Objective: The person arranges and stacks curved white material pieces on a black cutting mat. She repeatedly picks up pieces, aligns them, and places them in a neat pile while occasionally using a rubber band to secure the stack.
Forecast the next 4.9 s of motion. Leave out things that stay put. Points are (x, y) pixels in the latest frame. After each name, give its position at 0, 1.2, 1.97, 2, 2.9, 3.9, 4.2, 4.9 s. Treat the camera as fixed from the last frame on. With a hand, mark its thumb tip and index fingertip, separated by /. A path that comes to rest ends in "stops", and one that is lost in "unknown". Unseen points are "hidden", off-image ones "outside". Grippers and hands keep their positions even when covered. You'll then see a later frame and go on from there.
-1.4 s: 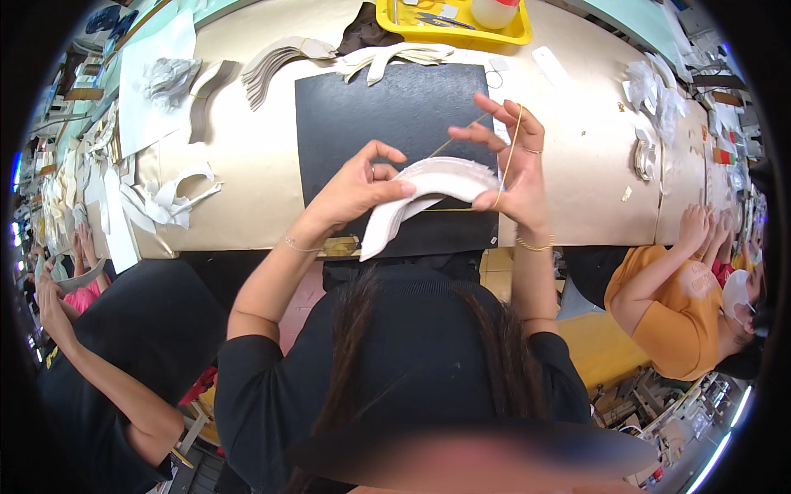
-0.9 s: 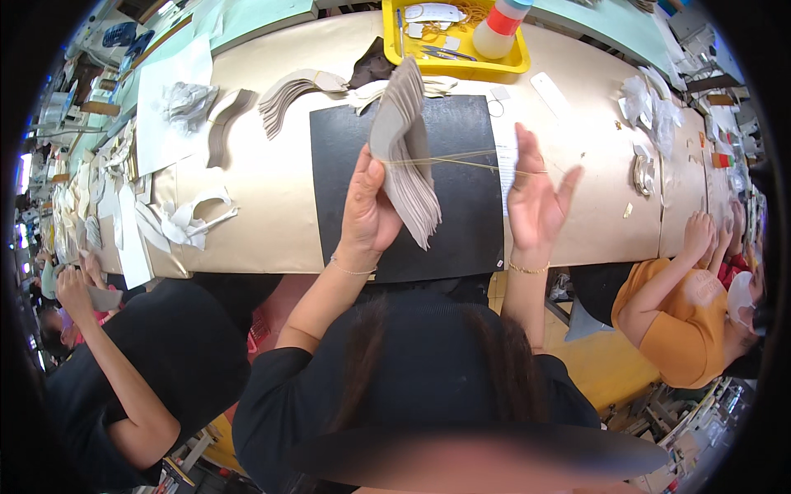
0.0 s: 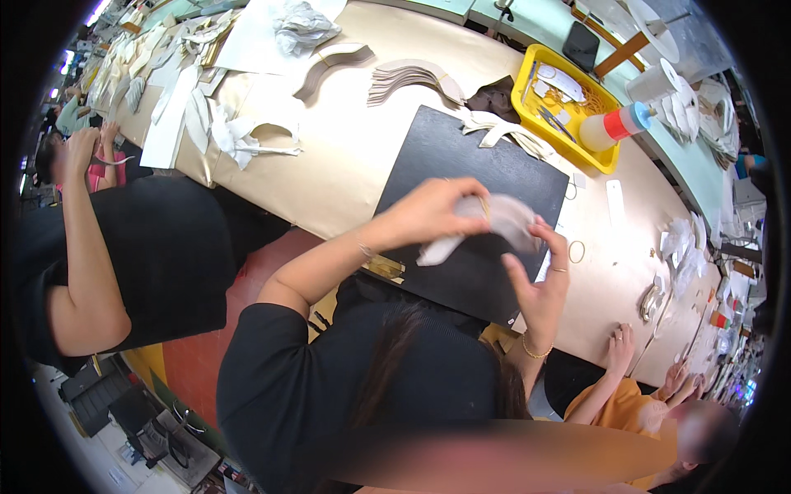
bundle of curved white pieces: (488, 212) (348, 64) (338, 73) stops
yellow rubber band: (484, 209) hidden hidden hidden (338, 73) stops
fanned stack of curved beige pieces: (414, 74) (414, 74) (442, 80) (445, 85) (498, 210) (458, 206) (490, 198) (483, 170)
thin rubber band: hidden hidden hidden hidden (507, 203) (575, 251) (558, 246) (558, 246)
left hand: (480, 226)/(478, 193) (343, 83)/(338, 52) (443, 67)/(437, 36) (447, 75)/(440, 46) (503, 208)/(510, 187) (468, 201)/(467, 204) (503, 205)/(508, 196) (491, 141)/(482, 122)
right hand: (503, 260)/(533, 226) (507, 249)/(513, 236) (509, 245)/(513, 231) (507, 239)/(511, 225) (519, 216)/(518, 222) (577, 245)/(593, 243) (501, 224)/(533, 188) (501, 200)/(516, 189)

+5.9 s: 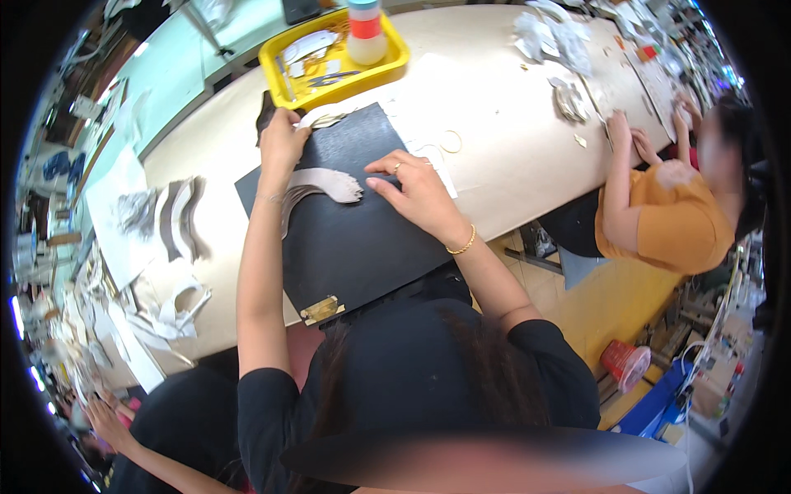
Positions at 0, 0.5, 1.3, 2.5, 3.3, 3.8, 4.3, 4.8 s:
curved white strip: (315, 120) (353, 150) (366, 186) (385, 215) (364, 130) stops
layered curved cream strip: (309, 122) (347, 160) (362, 192) (244, 239) (326, 200) stops
left hand: (306, 128)/(293, 119) (333, 177)/(344, 157) (352, 235)/(357, 198) (219, 220)/(239, 193) (326, 209)/(333, 186) (330, 218)/(333, 192) (334, 220)/(339, 198) (334, 221)/(341, 199)
right hand: (372, 181)/(371, 171) (353, 179)/(356, 178) (388, 182)/(370, 169) (403, 182)/(406, 165) (344, 206)/(341, 201) (343, 209)/(343, 206) (344, 212)/(345, 208) (343, 216)/(345, 211)

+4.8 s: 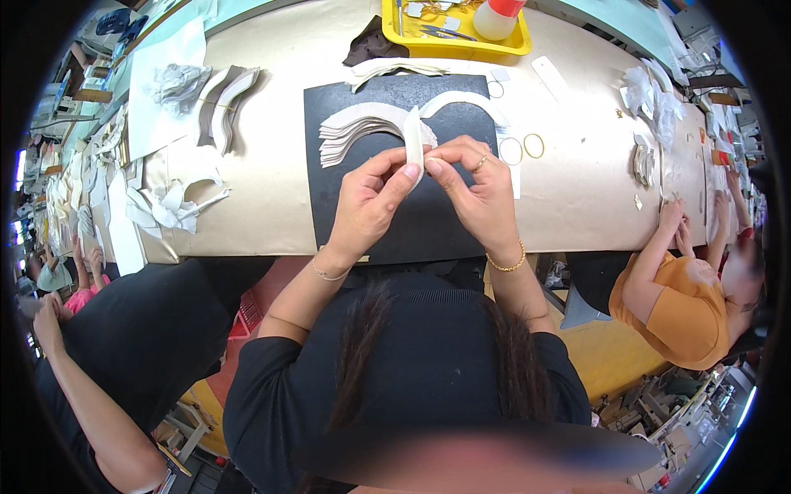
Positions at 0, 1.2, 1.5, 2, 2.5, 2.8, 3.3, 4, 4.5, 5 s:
layered curved cream strip: (414, 143) (422, 148) (417, 151) (428, 162) (433, 174) (424, 195) (433, 187) (318, 124) (524, 188) (471, 188)
left hand: (413, 168)/(425, 150) (411, 159)/(406, 157) (415, 168)/(409, 161) (412, 179)/(409, 176) (421, 186)/(415, 185) (416, 195)/(412, 192) (428, 199)/(422, 195) (304, 129)/(303, 125) (491, 189)/(514, 174) (438, 153)/(451, 125)
right hand: (425, 167)/(428, 163) (434, 162)/(438, 160) (435, 175)/(440, 171) (432, 194)/(440, 192) (422, 205)/(442, 196) (427, 208)/(438, 209) (434, 204)/(442, 204) (596, 185)/(596, 182) (577, 170)/(572, 164) (487, 191)/(486, 190)

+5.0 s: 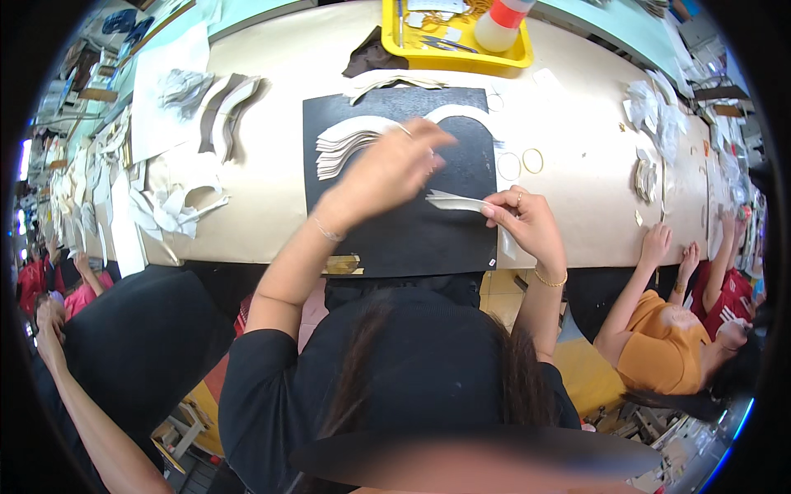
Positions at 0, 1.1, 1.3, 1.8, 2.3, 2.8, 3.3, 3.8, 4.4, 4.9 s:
layered curved cream strip: (467, 204) (440, 219) (424, 215) (415, 199) (417, 200) (413, 199) (414, 199) (410, 199) (402, 201) (514, 194)
curved off-white piece: (402, 131) (413, 198) (413, 198) (413, 195) (415, 195) (412, 197) (413, 199) (408, 199) (397, 204) (414, 202)
left hand: (434, 168)/(448, 140) (404, 208)/(399, 176) (398, 216)/(394, 210) (397, 202)/(381, 212) (398, 200)/(382, 212) (390, 207)/(373, 216) (379, 211)/(372, 217) (366, 217)/(346, 209) (389, 223)/(387, 212) (393, 215)/(389, 192)
right hand: (483, 208)/(483, 206) (457, 218)/(458, 210) (433, 224)/(436, 219) (444, 200)/(452, 205) (445, 204)/(453, 209) (445, 204)/(460, 213) (457, 216)/(465, 219) (452, 213)/(464, 200) (421, 215)/(413, 191) (516, 200)/(519, 190)

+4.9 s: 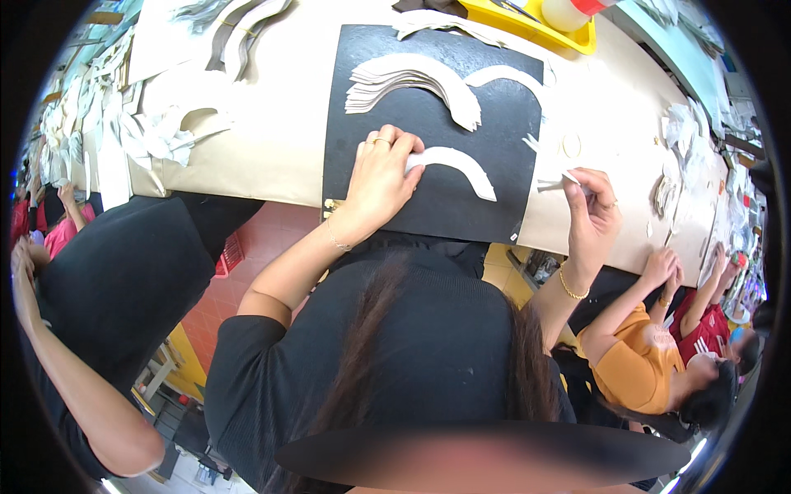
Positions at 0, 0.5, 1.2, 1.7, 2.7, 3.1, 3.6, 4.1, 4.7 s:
layered curved cream strip: (559, 175) (544, 163) (569, 159) (488, 183) (447, 166) stops
curved off-white piece: (447, 157) (290, 96) stops
curved off-white piece: hidden hidden (432, 132) (445, 160) stops
left hand: (418, 166)/(419, 141) (284, 115)/(263, 97) (416, 132)/(417, 120) (415, 161)/(411, 142) (417, 168)/(404, 176) (416, 166)/(402, 170) (416, 164)/(396, 170) (397, 167)/(388, 171) (403, 166)/(396, 150)
right hand: (559, 182)/(565, 173) (551, 172)/(553, 163) (578, 178)/(578, 167) (506, 186)/(505, 181) (479, 181)/(484, 191) (479, 178)/(484, 186) (478, 176)/(488, 186) (492, 195)/(496, 194) (490, 196)/(502, 189)

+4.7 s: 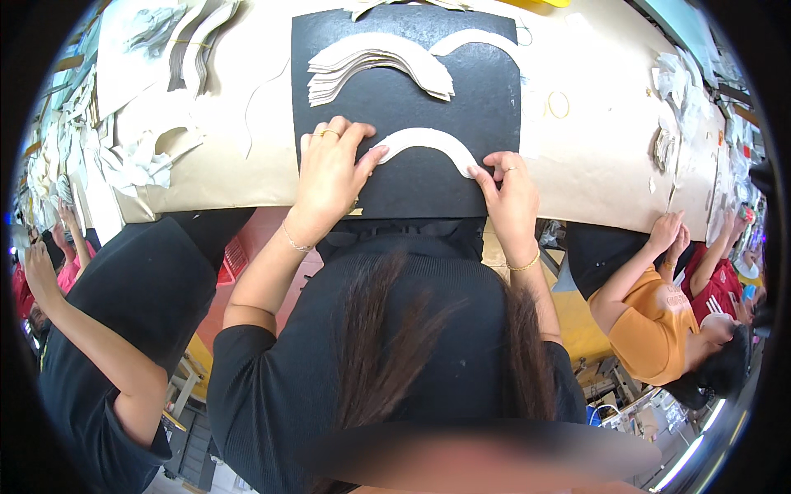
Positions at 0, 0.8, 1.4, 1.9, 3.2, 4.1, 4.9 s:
layered curved cream strip: (428, 137) (466, 141) (573, 125) (561, 111) (523, 116) (446, 168) (429, 136)
curved off-white piece: (428, 137) (429, 135) (433, 135) (249, 109) stops
curved off-white piece: hidden hidden hidden hidden (378, 42) (424, 134) (428, 131)
left hand: (380, 150)/(370, 135) (391, 159)/(397, 133) (440, 175)/(436, 129) (395, 155)/(387, 132) (356, 51)/(346, 30) (410, 164)/(407, 144) (402, 135)/(385, 142)
right hand: (478, 167)/(489, 159) (491, 143)/(490, 134) (572, 146)/(573, 139) (567, 136)/(565, 130) (532, 133)/(531, 126) (468, 169)/(461, 158) (458, 141)/(466, 153)

